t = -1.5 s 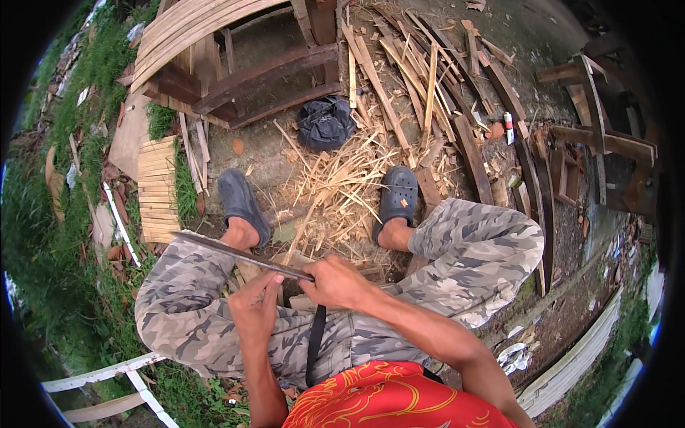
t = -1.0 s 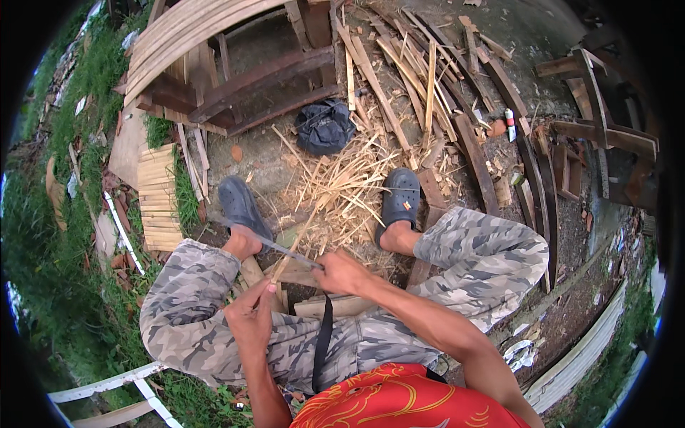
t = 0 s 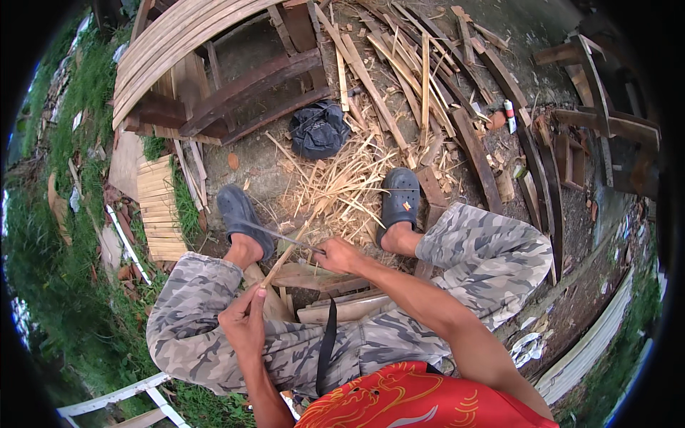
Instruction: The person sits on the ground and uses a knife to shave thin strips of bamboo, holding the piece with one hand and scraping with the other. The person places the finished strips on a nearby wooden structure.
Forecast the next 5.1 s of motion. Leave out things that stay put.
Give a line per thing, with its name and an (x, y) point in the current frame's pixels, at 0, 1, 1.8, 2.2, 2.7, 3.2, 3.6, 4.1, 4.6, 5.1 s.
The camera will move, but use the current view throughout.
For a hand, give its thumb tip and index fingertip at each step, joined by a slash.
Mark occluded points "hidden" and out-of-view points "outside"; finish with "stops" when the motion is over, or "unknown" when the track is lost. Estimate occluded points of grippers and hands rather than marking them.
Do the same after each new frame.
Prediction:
long machete knife with wooden handle: (283, 238) (302, 231) (325, 220) (280, 233) (245, 286) (264, 267) (257, 274) (273, 264) (307, 227) (281, 243)
thin pale bamboo strip: (286, 255) (291, 259) (272, 252) (272, 253) (279, 264) stops
left hand: (260, 292)/(253, 285) (271, 297)/(263, 286) (238, 279)/(232, 272) (250, 280)/(244, 273) (269, 301)/(261, 295) (271, 309)/(263, 304) (264, 308)/(256, 306) (262, 307)/(254, 305) (266, 301)/(259, 299) (266, 304)/(258, 301)
right hand: (318, 255)/(323, 256) (332, 248)/(337, 246) (345, 234)/(355, 235) (311, 259)/(324, 255) (290, 292)/(290, 286) (303, 283)/(304, 277) (299, 283)/(301, 279) (311, 272)/(317, 268) (331, 253)/(340, 254) (315, 252)/(324, 252)

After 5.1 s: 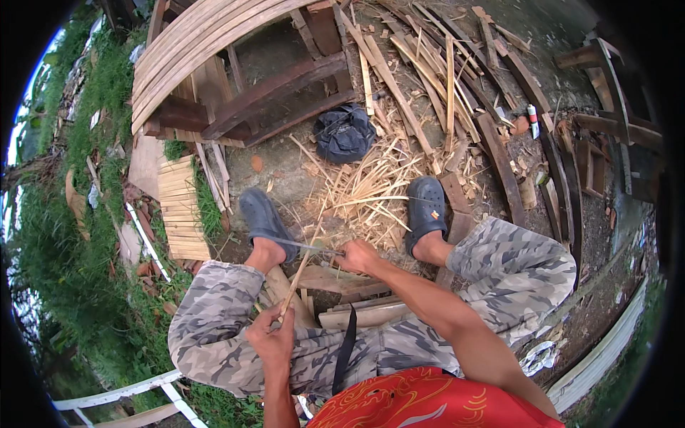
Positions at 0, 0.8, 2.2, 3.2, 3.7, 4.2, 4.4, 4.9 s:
long machete knife with wooden handle: (304, 246) (308, 237) (339, 229) (294, 252) (271, 285) (279, 281) (269, 285) (277, 268)
left hand: (288, 309)/(281, 306) (282, 311)/(275, 309) (281, 305)/(274, 306) (285, 294)/(278, 283) (290, 301)/(283, 301) (291, 303)/(286, 294) stops
right hand: (338, 256)/(347, 256) (342, 254)/(350, 254) (365, 244)/(372, 241) (332, 283)/(342, 281) (314, 307)/(315, 297) (315, 298)/(319, 295) (313, 300)/(315, 295) (316, 284)/(324, 282)

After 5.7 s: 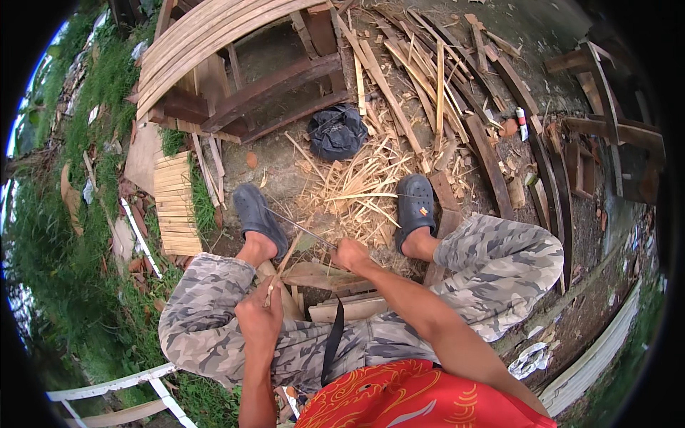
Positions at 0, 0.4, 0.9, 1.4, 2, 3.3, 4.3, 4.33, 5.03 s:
long machete knife with wooden handle: (306, 231) (321, 231) (290, 232) (327, 228) (271, 250) (304, 230) (331, 230) (332, 230) (317, 148)
thin pale bamboo strip: (285, 261) (284, 259) (282, 259) (281, 256) (287, 257) (286, 258) (282, 258) (279, 258) (297, 222)
left hand: (276, 286)/(271, 278) (273, 285)/(268, 277) (269, 283)/(264, 276) (263, 285)/(259, 278) (269, 293)/(263, 285) (272, 291)/(268, 281) (269, 284)/(263, 278) (266, 281)/(261, 277) (199, 192)/(221, 184)
right hand: (331, 252)/(342, 255) (342, 252)/(350, 252) (322, 252)/(326, 252) (343, 251)/(349, 250) (303, 271)/(310, 270) (324, 255)/(334, 256) (350, 252)/(354, 252) (351, 251)/(355, 251) (348, 230)/(373, 219)

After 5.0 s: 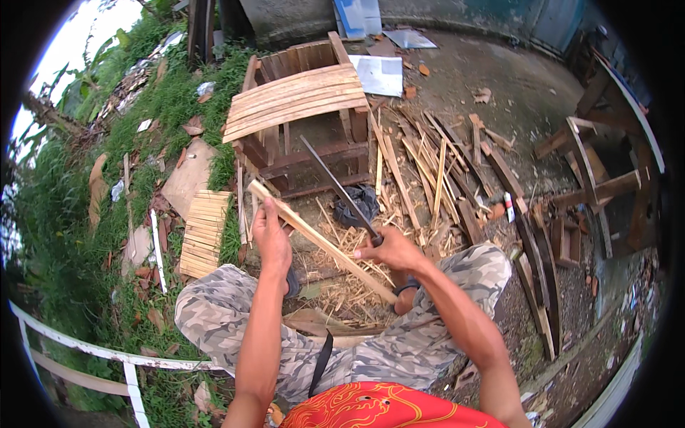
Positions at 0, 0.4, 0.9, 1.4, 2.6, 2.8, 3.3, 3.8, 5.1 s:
long machete knife with wooden handle: (346, 198) (335, 197) (358, 175) (391, 158) (410, 152) (381, 159) (311, 223) (319, 214) (354, 176)
thin pale bamboo strip: (323, 242) (311, 245) (337, 217) (362, 196) (376, 191) (356, 203) (336, 193) (330, 234) (318, 247)
left hand: (265, 201)/(279, 204) (255, 171)/(273, 171) (302, 224)/(308, 224) (328, 300)/(324, 289) (315, 291)/(312, 294) (329, 263)/(331, 255) (336, 260)/(344, 256) (321, 296)/(327, 290) (301, 325)/(314, 314)
right hand: (357, 258)/(375, 252) (327, 264)/(339, 255) (331, 230)/(348, 228) (356, 204)/(372, 206) (372, 196)/(388, 200) (353, 219)/(368, 221) (353, 229)/(363, 229) (359, 212)/(361, 214) (396, 195)/(397, 197)

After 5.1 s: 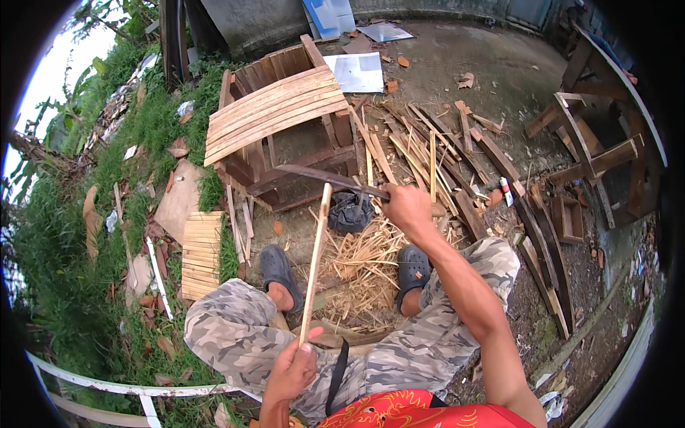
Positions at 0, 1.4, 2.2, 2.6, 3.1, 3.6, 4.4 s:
long machete knife with wooden handle: (345, 183) (383, 150) (317, 227) (307, 276) (315, 255) (353, 149) (316, 247)
thin pale bamboo strip: (316, 263) (351, 261) (330, 270) (324, 275) (330, 277) (323, 267) (341, 243)
left hand: (308, 346)/(320, 332) (325, 317)/(352, 329) (338, 305)/(328, 283) (333, 310)/(324, 289) (332, 318)/(324, 300) (329, 307)/(321, 289) (332, 299)/(344, 307)
right hand: (390, 197)/(392, 199) (365, 223)/(369, 217) (358, 232)/(367, 241) (356, 244)/(353, 242) (364, 225)/(357, 222) (369, 192)/(373, 205) (367, 232)/(366, 232)

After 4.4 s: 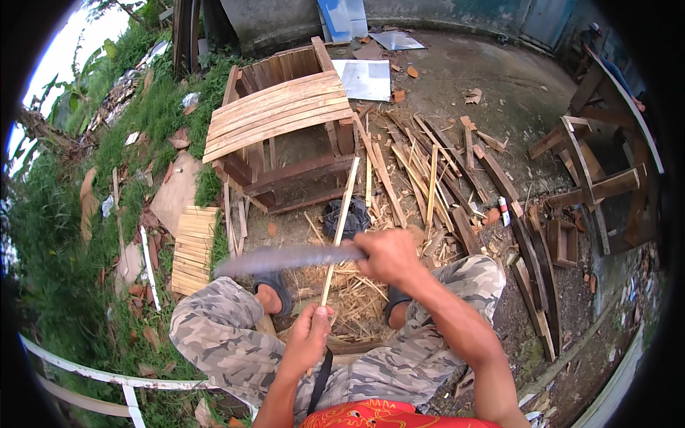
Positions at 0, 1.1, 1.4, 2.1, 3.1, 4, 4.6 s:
long machete knife with wooden handle: (308, 256) (401, 157) (419, 152) (405, 163) (392, 156) (396, 155) (400, 154)
thin pale bamboo strip: (334, 254) (271, 190) (270, 100) (276, 78) (272, 82) (269, 81) (275, 81)
left hand: (320, 309)/(331, 318) (248, 253)/(244, 245) (235, 129)/(231, 123) (259, 87)/(259, 90) (267, 87)/(263, 94) (276, 88)/(267, 83) (272, 90)/(261, 87)
right hand: (361, 244)/(360, 245) (419, 195)/(424, 201) (432, 189)/(438, 200) (414, 185)/(422, 200) (408, 187)/(416, 200) (406, 181)/(415, 188) (398, 170)/(412, 174)

